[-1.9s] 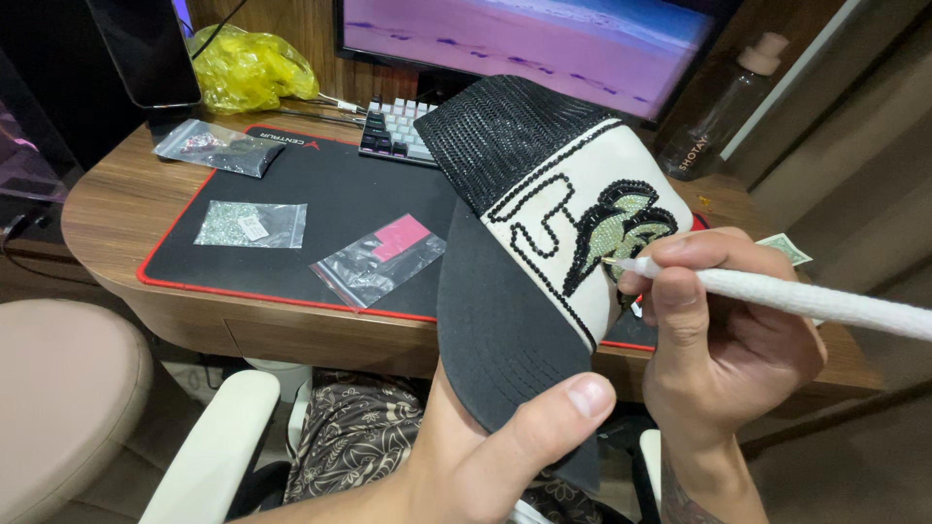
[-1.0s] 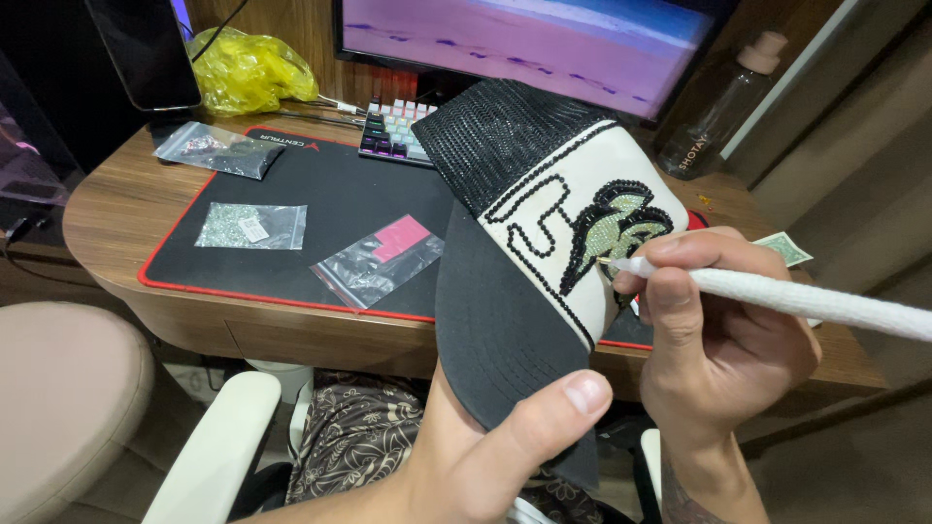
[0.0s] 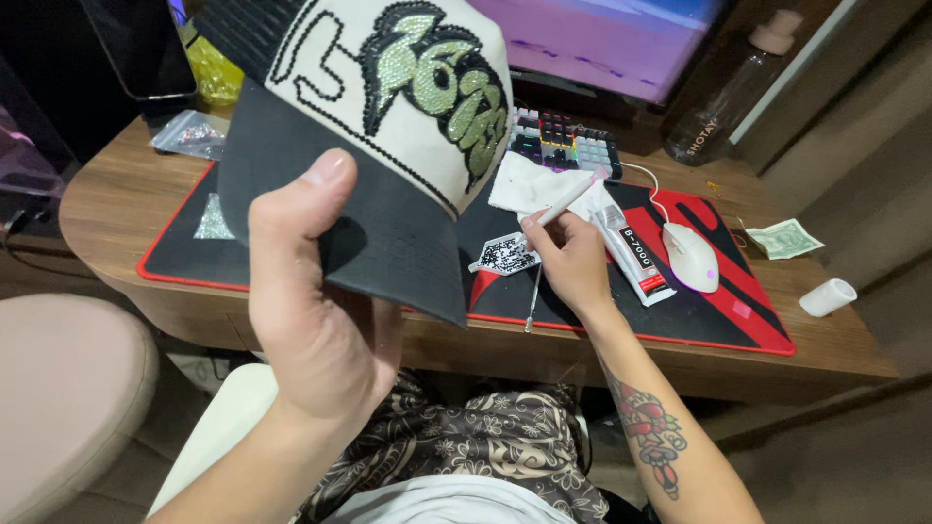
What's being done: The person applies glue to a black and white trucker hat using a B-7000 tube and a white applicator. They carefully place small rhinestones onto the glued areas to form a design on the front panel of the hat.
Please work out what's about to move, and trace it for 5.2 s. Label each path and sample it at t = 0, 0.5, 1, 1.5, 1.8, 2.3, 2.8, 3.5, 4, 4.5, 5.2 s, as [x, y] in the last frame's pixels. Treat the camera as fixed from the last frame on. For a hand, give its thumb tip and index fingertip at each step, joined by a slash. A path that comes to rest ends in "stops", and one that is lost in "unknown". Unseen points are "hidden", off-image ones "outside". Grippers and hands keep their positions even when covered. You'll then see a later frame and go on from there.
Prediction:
black and white trucker hat: [371, 131] [383, 142] [386, 145] [396, 150] [399, 148] [517, 234] [549, 250] [544, 249] [546, 249] [543, 250] [538, 252]
white rhinestone applicator pen: [565, 201] [559, 206] [553, 209] [562, 204] [586, 196] [800, 263] [800, 308] [791, 307] [793, 307] [789, 321] [761, 380]
left hand: [326, 164]/[357, 126] [350, 172]/[371, 145] [352, 172]/[373, 128] [362, 175]/[384, 129] [367, 176]/[389, 155] [520, 276]/[536, 203] [584, 346]/[613, 230] [581, 345]/[593, 219] [581, 347]/[598, 234] [576, 345]/[585, 213] [572, 348]/[582, 217]
right hand: [527, 221]/[524, 228] [529, 225]/[528, 228] [520, 231]/[519, 234] [525, 229]/[522, 233] [552, 208]/[547, 211] [679, 240]/[672, 245] [685, 270]/[687, 259] [671, 265]/[675, 261] [674, 266]/[677, 262] [672, 272]/[675, 261] [645, 294]/[653, 274]

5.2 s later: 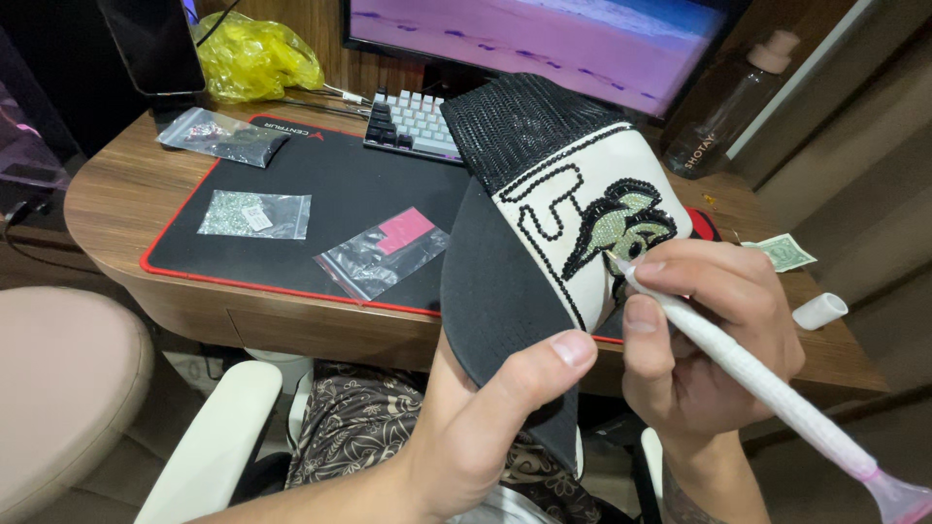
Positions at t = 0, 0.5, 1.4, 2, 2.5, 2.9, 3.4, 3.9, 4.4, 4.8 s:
black and white trucker hat: [548, 247] [546, 248] [543, 246] [543, 246] [462, 177] [393, 138] [413, 151] [419, 154] [461, 174] [557, 253]
white rhinestone applicator pen: [757, 377] [757, 363] [754, 360] [758, 353] [786, 250] [581, 218] [559, 216] [554, 219] [766, 197] [801, 306]
left hand: [579, 337]/[589, 215] [577, 333]/[583, 213] [575, 325]/[585, 218] [574, 326]/[587, 220] [460, 229]/[458, 170] [368, 175]/[394, 185] [392, 190]/[413, 187] [397, 194]/[410, 191] [458, 226]/[457, 165] [583, 340]/[589, 233]
right hand: [647, 293]/[655, 275] [649, 284]/[655, 269] [647, 282]/[649, 267] [647, 279]/[647, 264] [706, 211]/[712, 207] [533, 223]/[536, 213] [524, 243]/[518, 245] [520, 243]/[515, 243] [667, 199]/[668, 199] [701, 266]/[700, 271]

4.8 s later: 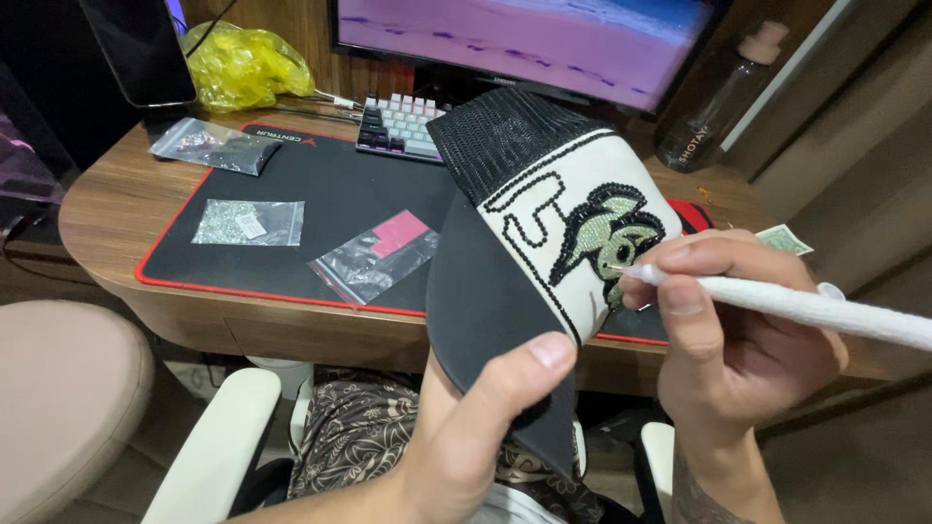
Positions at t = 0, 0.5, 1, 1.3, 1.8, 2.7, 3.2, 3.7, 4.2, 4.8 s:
white rhinestone applicator pen: [779, 300] [765, 312] [763, 311] [760, 311] [765, 306] [763, 309] [764, 309] [764, 313] [759, 319] [757, 318]
left hand: [558, 341]/[566, 233] [565, 347]/[581, 225] [563, 354]/[581, 218] [562, 348]/[567, 213] [562, 345]/[578, 215] [558, 342]/[571, 214] [562, 342]/[581, 225] [561, 344]/[581, 223] [558, 344]/[571, 217] [558, 339]/[568, 213]
right hand: [680, 262]/[680, 267] [652, 269]/[657, 268] [654, 269]/[656, 272] [650, 269]/[658, 275] [653, 266]/[659, 269] [649, 270]/[657, 275] [650, 272]/[660, 272] [653, 272]/[660, 276] [645, 276]/[652, 274] [640, 273]/[652, 273]

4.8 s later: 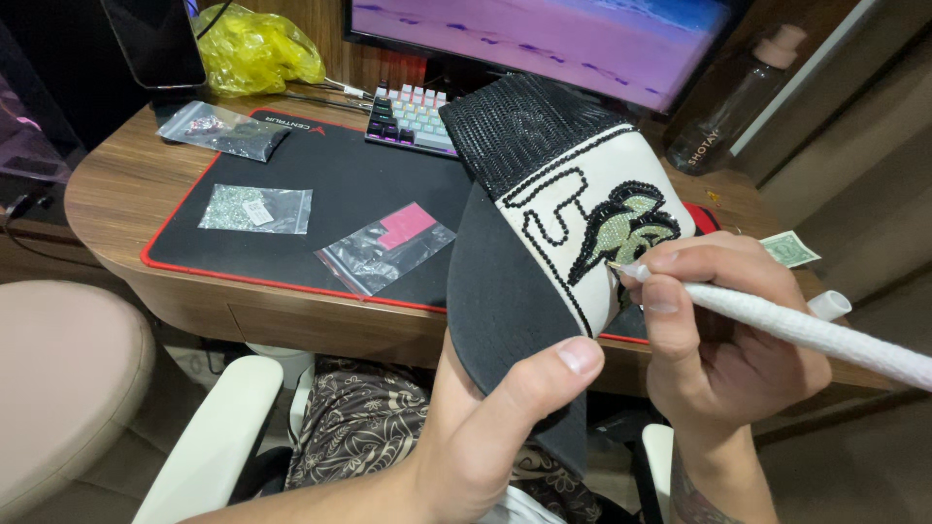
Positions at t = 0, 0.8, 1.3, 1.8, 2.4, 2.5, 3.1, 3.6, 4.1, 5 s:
white rhinestone applicator pen: [782, 322] [781, 327] [778, 352] [753, 383] [805, 341] [810, 322] [744, 341] [742, 359] [736, 373] [744, 372]
left hand: [589, 335]/[597, 207] [587, 337]/[596, 212] [579, 330]/[589, 215] [576, 331]/[582, 219] [568, 330]/[566, 209] [564, 323]/[577, 226] [578, 315]/[591, 331] [574, 318]/[597, 343] [571, 319]/[586, 343] [585, 333]/[595, 391]
right hand: [662, 272]/[673, 273] [663, 272]/[666, 274] [645, 274]/[644, 274] [632, 285]/[617, 278] [685, 292]/[683, 276] [709, 303]/[714, 271] [663, 355]/[661, 325] [652, 368]/[656, 333] [639, 372]/[648, 349] [657, 380]/[675, 363]

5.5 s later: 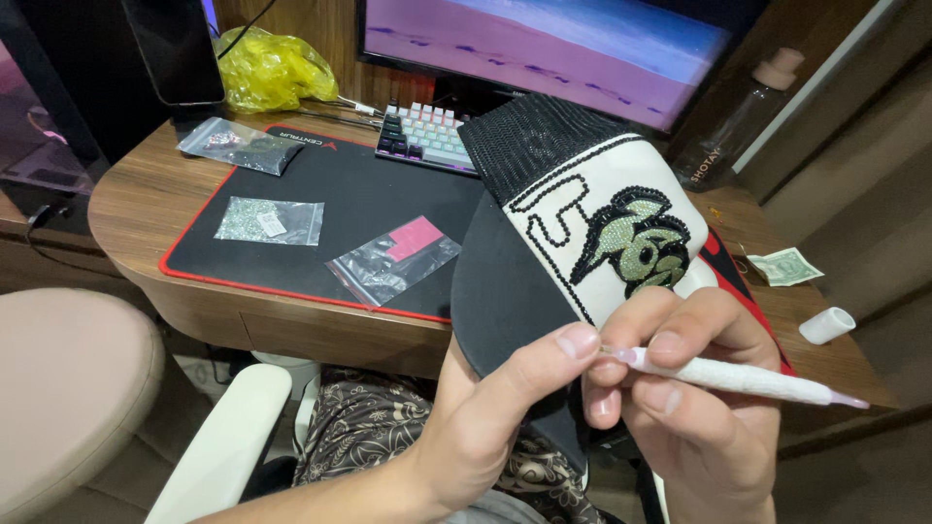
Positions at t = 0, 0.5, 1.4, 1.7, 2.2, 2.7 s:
black and white trucker hat: [565, 258] [570, 258] [599, 257] stops
white rhinestone applicator pen: [734, 377] [755, 370] [783, 421] stops
left hand: [589, 338]/[597, 396] [569, 326]/[595, 298] [583, 415]/[650, 316] [592, 429]/[643, 315] stops
right hand: [649, 388]/[663, 363] [676, 386]/[675, 355] [678, 334]/[706, 326] [684, 345]/[714, 330] [681, 340]/[712, 331] [677, 336]/[708, 326]

